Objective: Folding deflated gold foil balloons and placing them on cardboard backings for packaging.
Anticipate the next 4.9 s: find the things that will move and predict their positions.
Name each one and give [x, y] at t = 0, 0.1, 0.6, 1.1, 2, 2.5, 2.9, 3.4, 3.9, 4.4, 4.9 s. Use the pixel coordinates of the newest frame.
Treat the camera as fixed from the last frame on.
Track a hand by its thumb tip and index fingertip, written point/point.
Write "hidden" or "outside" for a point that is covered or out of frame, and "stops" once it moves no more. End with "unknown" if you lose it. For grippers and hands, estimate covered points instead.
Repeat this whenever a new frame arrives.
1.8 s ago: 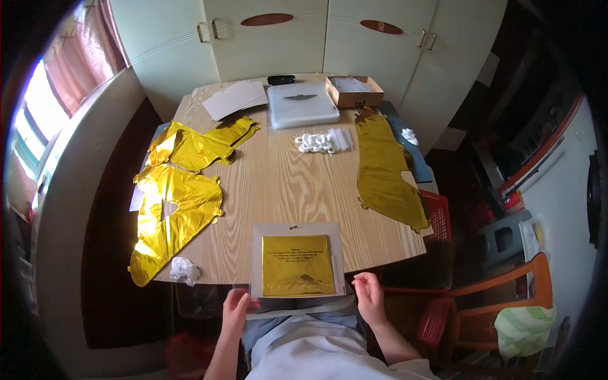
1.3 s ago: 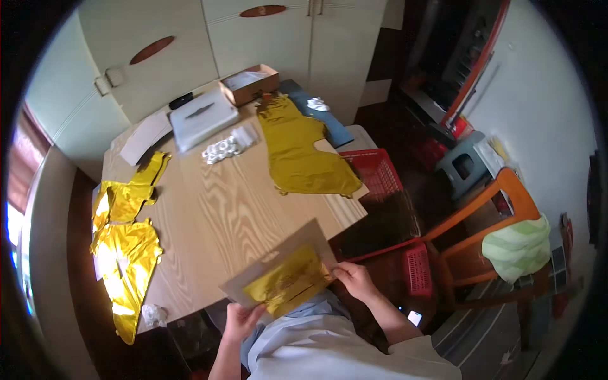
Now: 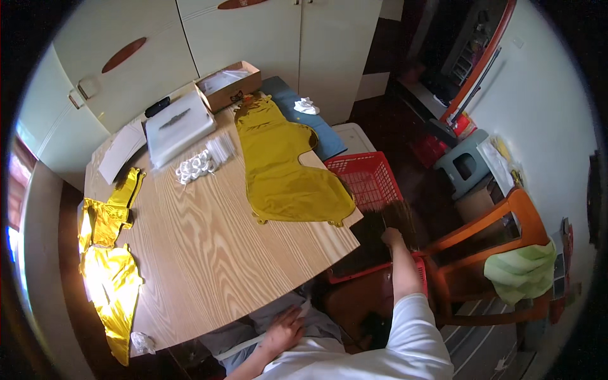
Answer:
left hand: [302, 329]/[302, 320] [302, 329]/[301, 321] [315, 329]/[310, 308] [221, 353]/[225, 351] [133, 292]/[122, 283] [148, 286]/[141, 285] [145, 288]/[145, 290] [139, 289]/[138, 285] [140, 290]/[135, 283] [146, 294]/[137, 287] [132, 283]/[134, 286]
right hand: [382, 234]/[384, 235] [385, 237]/[388, 239] [356, 287]/[360, 300] [192, 378]/[180, 374] unknown

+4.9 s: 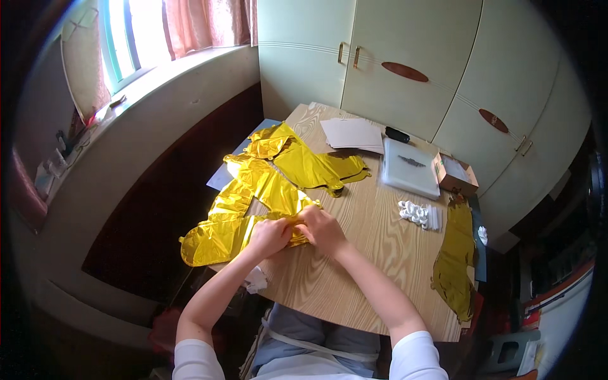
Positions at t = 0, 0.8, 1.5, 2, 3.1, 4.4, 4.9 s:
gold foil letter A balloon: [255, 204] [248, 200] [174, 190] [110, 171] [350, 268] [368, 259] [368, 259]
left hand: [292, 228]/[285, 229] [228, 186]/[225, 187] [123, 176]/[122, 178] [86, 135]/[82, 134] [351, 193]/[344, 191] [393, 281]/[403, 255] [444, 282]/[453, 258]
right hand: [298, 226]/[303, 219] [293, 240]/[296, 212] unknown

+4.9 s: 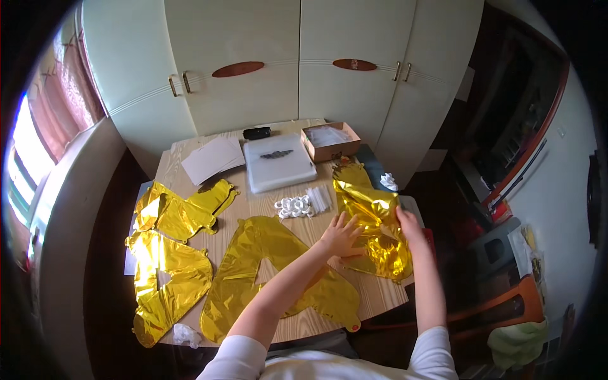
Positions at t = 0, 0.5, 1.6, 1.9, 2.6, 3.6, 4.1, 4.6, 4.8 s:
long curved gold foil balloon: [375, 220] [447, 155] [271, 262] [277, 271] [277, 273] [282, 274] [274, 273] stops
right hand: [398, 205]/[391, 213] [483, 163]/[472, 158] [284, 335]/[282, 325] [275, 338]/[272, 319] unknown

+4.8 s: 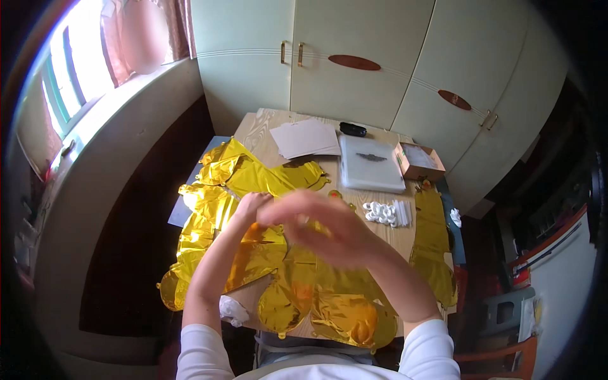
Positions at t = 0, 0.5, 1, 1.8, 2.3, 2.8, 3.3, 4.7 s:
angular gold foil letter balloon: [261, 175] [269, 175] [268, 173] [265, 171] [265, 170] [265, 172] [266, 163] [349, 217]
left hand: [271, 208]/[268, 202] [276, 209]/[274, 204] [275, 193]/[273, 194] [270, 185]/[268, 185] [268, 196]/[268, 189] [265, 188]/[264, 184] [244, 131]/[246, 127] [351, 176]/[349, 169]
right hand: [288, 232]/[269, 218] [307, 202]/[308, 203] [295, 189]/[302, 182] [280, 197]/[280, 196] [276, 193]/[280, 193] [292, 194]/[297, 189] [284, 206]/[282, 192] [396, 210]/[396, 203]

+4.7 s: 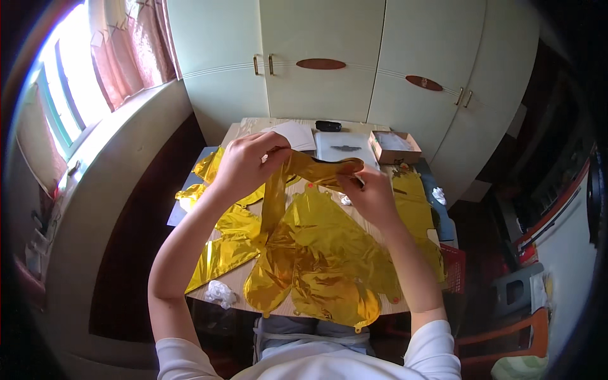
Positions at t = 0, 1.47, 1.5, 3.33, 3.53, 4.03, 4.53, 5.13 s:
angular gold foil letter balloon: [290, 185] [332, 275] [331, 275] [342, 280] stops
left hand: [286, 152]/[284, 147] [295, 245]/[305, 232] [296, 244]/[304, 230] unknown
right hand: [337, 177]/[339, 174] [352, 314]/[348, 309] [352, 314]/[348, 309] [350, 239]/[358, 233] [351, 238]/[360, 232] [358, 233]/[362, 229] [343, 258]/[342, 243] [336, 263]/[334, 229]

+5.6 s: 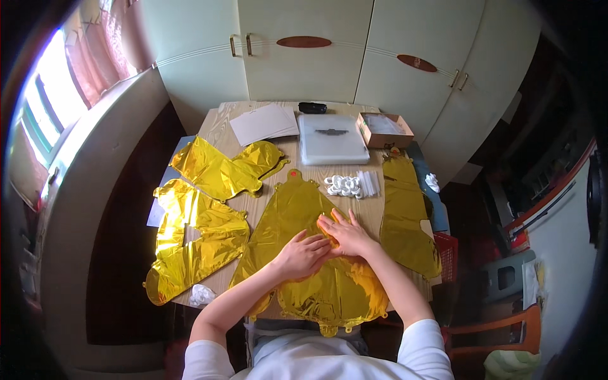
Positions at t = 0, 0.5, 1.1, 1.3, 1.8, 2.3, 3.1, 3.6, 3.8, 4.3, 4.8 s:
left hand: [323, 260]/[329, 245] [323, 252]/[326, 226] [321, 252]/[325, 226] [320, 253]/[324, 226] [321, 253]/[325, 226] [324, 270]/[325, 226] [319, 277]/[324, 226] [319, 277]/[325, 226] [319, 276]/[326, 228] [324, 287]/[331, 241] [323, 289]/[331, 241]
right hand: [326, 260]/[319, 218] [323, 258]/[322, 216] [345, 311]/[346, 288] [378, 314]/[385, 301] [362, 319]/[366, 319] [302, 324]/[303, 321] [331, 307]/[328, 293] [329, 310]/[326, 289] [329, 313]/[328, 283] [330, 321]/[328, 280] [361, 325]/[362, 323]

